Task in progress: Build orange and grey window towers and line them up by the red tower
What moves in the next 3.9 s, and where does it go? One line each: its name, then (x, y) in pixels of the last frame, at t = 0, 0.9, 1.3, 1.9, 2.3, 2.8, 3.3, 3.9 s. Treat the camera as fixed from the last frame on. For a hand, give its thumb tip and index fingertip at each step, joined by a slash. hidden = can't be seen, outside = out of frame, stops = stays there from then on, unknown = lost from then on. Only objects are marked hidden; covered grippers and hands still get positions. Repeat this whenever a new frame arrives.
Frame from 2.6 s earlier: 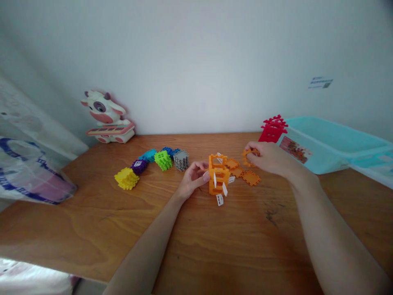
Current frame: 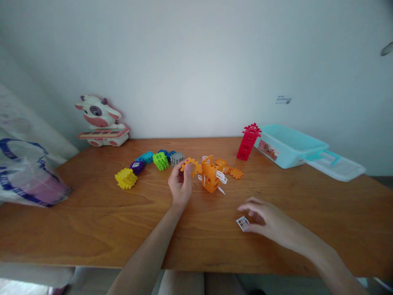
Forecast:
orange window frame tile: (189, 166) (209, 193) (212, 194) (217, 197) (215, 198) stops
white lattice window piece: (243, 223) (226, 198) (231, 198) (221, 206) (221, 202) (214, 197) (214, 200) (213, 201)
left hand: (189, 166)/(190, 161) (205, 191)/(205, 190) (210, 195)/(205, 192) (215, 203)/(217, 203) (215, 204)/(215, 208) (211, 200)/(215, 197) (212, 201)/(218, 201) (214, 202)/(218, 201)
right hand: (243, 222)/(239, 214) (222, 204)/(225, 205) (228, 201)/(226, 209) (218, 207)/(219, 212) (222, 202)/(219, 205) (217, 199)/(213, 195) stops

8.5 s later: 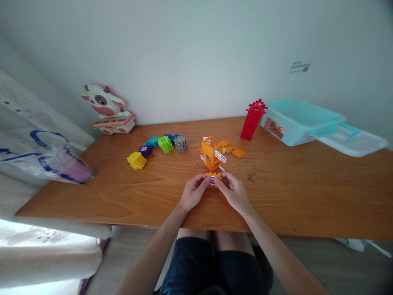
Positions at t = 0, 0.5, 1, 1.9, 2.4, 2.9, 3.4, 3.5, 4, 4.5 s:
right hand: (214, 179)/(214, 178) (214, 180)/(211, 181) (213, 181)/(213, 184) (215, 178)/(216, 184) (217, 177)/(217, 174) (214, 179)/(214, 180) (213, 180)/(214, 182) (213, 181)/(214, 184) (215, 180)/(216, 183) (216, 177)/(220, 172)

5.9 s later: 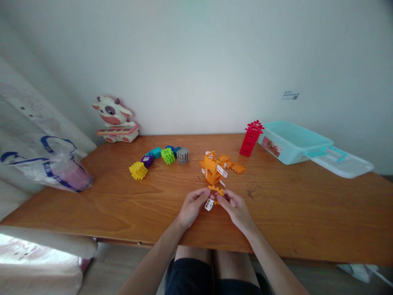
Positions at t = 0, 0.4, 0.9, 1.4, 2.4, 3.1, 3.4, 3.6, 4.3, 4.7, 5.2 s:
orange window frame tile: (216, 193) (205, 184) (211, 190) (217, 200) (216, 207) (213, 203) (215, 204) (215, 205) (216, 204) (217, 205) (212, 200)
white lattice window piece: (209, 204) (205, 252) hidden hidden (228, 205) (233, 208) (232, 206) (233, 205) (228, 207) (225, 208) (214, 204)
left hand: (209, 191)/(215, 196) (203, 185)/(205, 184) (208, 189)/(210, 190) (213, 199)/(215, 198) (213, 206)/(211, 199) (209, 204)/(208, 197) (212, 206)/(210, 198) (212, 207)/(212, 199) (214, 208)/(213, 202) (214, 208)/(213, 201) (211, 204)/(211, 199)
right hand: (216, 196)/(215, 200) (217, 210)/(220, 197) (222, 277)/(216, 276) (220, 268)/(219, 275) (225, 206)/(225, 205) (231, 206)/(230, 208) (228, 208)/(225, 205) (229, 208)/(227, 202) (226, 210)/(226, 209) (224, 211)/(226, 205) (216, 204)/(215, 200)

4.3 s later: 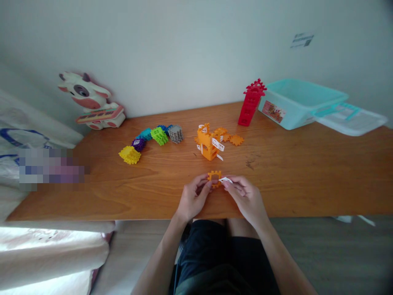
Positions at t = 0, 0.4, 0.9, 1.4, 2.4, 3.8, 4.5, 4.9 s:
white lattice window piece: (226, 180) (223, 182) (211, 179) (212, 179) (212, 180) (213, 184) (214, 181) (212, 180)
right hand: (224, 183)/(225, 182) (223, 185)/(224, 178) (213, 179)/(213, 175) (214, 179)/(213, 175) (213, 181)/(216, 178) (212, 182)/(212, 182) (215, 179)/(215, 176) (213, 177)/(213, 175)

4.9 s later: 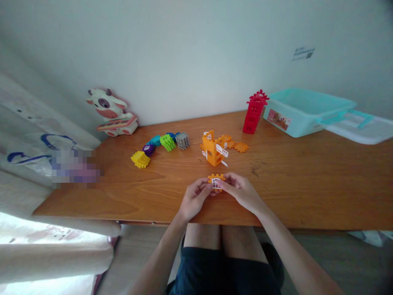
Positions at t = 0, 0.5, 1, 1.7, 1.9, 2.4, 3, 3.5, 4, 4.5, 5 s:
orange window frame tile: (216, 182) (224, 168) (225, 169) (224, 166) (220, 166) stops
white lattice window piece: (216, 184) (224, 170) (224, 170) (223, 167) (221, 166) (221, 169) (221, 171) (220, 168) stops
left hand: (213, 184)/(216, 183) (222, 168)/(221, 176) (222, 168)/(222, 176) (222, 169)/(226, 170) (222, 171)/(227, 173) (223, 168)/(224, 171) (222, 170)/(223, 174) (222, 168)/(222, 167) (221, 169)/(222, 168) (220, 169)/(221, 168) (219, 168)/(225, 166)
right hand: (217, 181)/(217, 180) (222, 166)/(223, 170) (222, 167)/(223, 171) (222, 172)/(225, 167) (222, 175)/(221, 167) (224, 167)/(223, 170) (223, 169)/(226, 175) (224, 168)/(224, 169) (225, 170)/(223, 168) (225, 170)/(224, 169) (226, 165)/(228, 166)

